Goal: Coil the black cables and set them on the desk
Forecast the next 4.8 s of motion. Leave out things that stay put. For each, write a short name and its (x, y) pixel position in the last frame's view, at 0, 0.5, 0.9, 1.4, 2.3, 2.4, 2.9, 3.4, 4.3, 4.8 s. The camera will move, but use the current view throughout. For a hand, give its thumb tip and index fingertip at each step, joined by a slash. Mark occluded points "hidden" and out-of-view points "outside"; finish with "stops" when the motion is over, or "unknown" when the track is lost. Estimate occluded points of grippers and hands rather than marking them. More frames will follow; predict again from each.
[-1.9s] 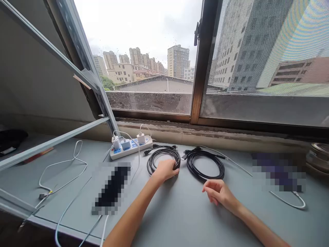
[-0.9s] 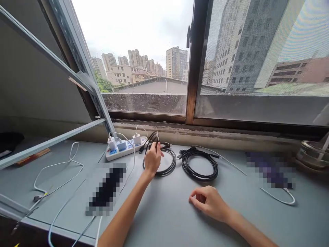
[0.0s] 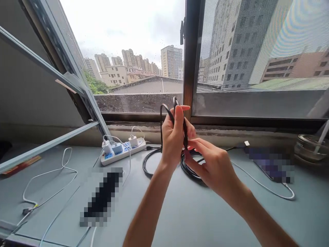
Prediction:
black HDMI cable: (177, 127) (187, 128) (223, 114) (223, 123) (224, 152) (221, 151) (235, 151) (232, 139) (233, 132) (211, 119)
left hand: (174, 102)/(189, 108) (181, 100)/(185, 115) (162, 100)/(163, 115) (170, 108)/(181, 120) (208, 113)/(204, 148) (208, 112)/(202, 149) (225, 136)/(207, 109) (201, 116)/(195, 129) (226, 146)/(235, 172) (191, 118)/(190, 114)
right hand: (187, 153)/(184, 149) (198, 145)/(189, 136) (315, 98)/(285, 100) unknown

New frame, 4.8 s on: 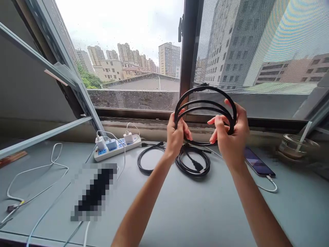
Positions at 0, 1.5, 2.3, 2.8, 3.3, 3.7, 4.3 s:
black HDMI cable: (205, 117) (209, 136) (205, 136) (210, 141) (200, 145) (200, 140) (200, 146)
left hand: (185, 115)/(185, 111) (212, 123)/(199, 131) (196, 109)/(187, 137) (193, 114)/(198, 131) (213, 125)/(207, 140) (207, 120)/(194, 136) (199, 117)/(183, 136)
right hand: (214, 118)/(221, 103) (215, 123)/(220, 109) (213, 125)/(222, 105) (218, 121)/(218, 114) (208, 124)/(203, 124) (204, 124)/(210, 131) (201, 137)/(201, 112)

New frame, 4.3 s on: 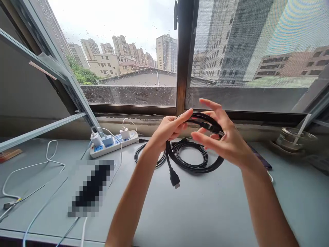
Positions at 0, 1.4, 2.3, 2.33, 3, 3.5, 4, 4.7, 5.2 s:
black HDMI cable: (195, 141) (206, 126) (196, 151) (196, 151) (198, 155) stops
black HDMI cable: (150, 155) (150, 155) (150, 155) (150, 155) (150, 155) (151, 153) (147, 130) (191, 128) (186, 124)
left hand: (195, 110)/(178, 130) (186, 125)/(188, 125) (180, 152)/(176, 145) (181, 152)/(176, 145) (163, 157)/(160, 152) (168, 158)/(164, 157) (153, 118)/(153, 119) (199, 105)/(189, 96) (191, 102)/(185, 97)
right hand: (196, 132)/(196, 105) (215, 120)/(215, 109) (200, 146)/(200, 143) (200, 146)/(200, 143) (205, 141)/(205, 138) (210, 130)/(209, 128) (205, 131)/(203, 129) (183, 161)/(183, 152) (185, 147)/(184, 146)

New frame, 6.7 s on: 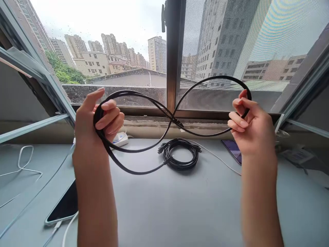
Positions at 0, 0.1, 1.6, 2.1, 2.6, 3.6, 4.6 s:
black HDMI cable: (170, 123) (169, 125) (168, 117) (168, 121) (189, 127) (184, 147) (174, 136)
left hand: (106, 88)/(106, 109) (118, 88)/(125, 108) (49, 94)/(55, 99) unknown
right hand: (239, 99)/(239, 94) (234, 97)/(225, 94) (262, 110)/(262, 111) (302, 121)/(303, 116) (277, 88)/(259, 85) (190, 121)/(177, 108) (186, 130)/(181, 116)

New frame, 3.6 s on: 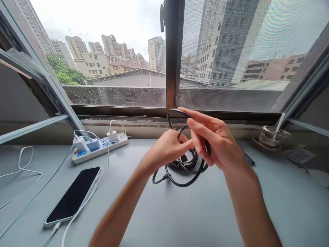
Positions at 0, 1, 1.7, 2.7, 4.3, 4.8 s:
black HDMI cable: (182, 148) (173, 136) (175, 135) (170, 122) (171, 125) (185, 126)
left hand: (197, 139)/(185, 150) (174, 107)/(169, 125) (141, 90)/(149, 115) (63, 86)/(87, 102) (133, 105)/(124, 123) (113, 98)/(124, 106)
right hand: (188, 121)/(176, 108) (185, 130)/(180, 116) (220, 103)/(211, 100) (259, 101)/(252, 97) (259, 111)/(264, 108) (275, 107)/(271, 105)

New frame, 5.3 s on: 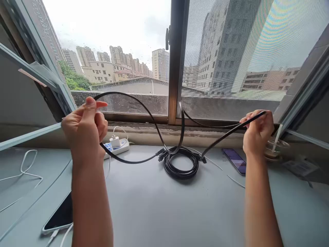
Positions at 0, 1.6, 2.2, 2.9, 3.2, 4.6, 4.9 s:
black HDMI cable: (175, 130) (175, 120) (201, 150) (204, 121) (205, 115) (199, 159) (201, 169)
left hand: (93, 96)/(107, 106) (82, 87)/(85, 124) (174, 166)/(159, 165) (184, 135)/(189, 145) (181, 135)/(179, 149) (181, 119)/(166, 133) (174, 153)/(155, 164)
right hand: (253, 112)/(252, 117) (248, 109)/(239, 115) (252, 97)/(251, 94) (252, 88)/(260, 79) (242, 92)/(252, 86) (204, 111)/(195, 109) (209, 132)/(200, 130)

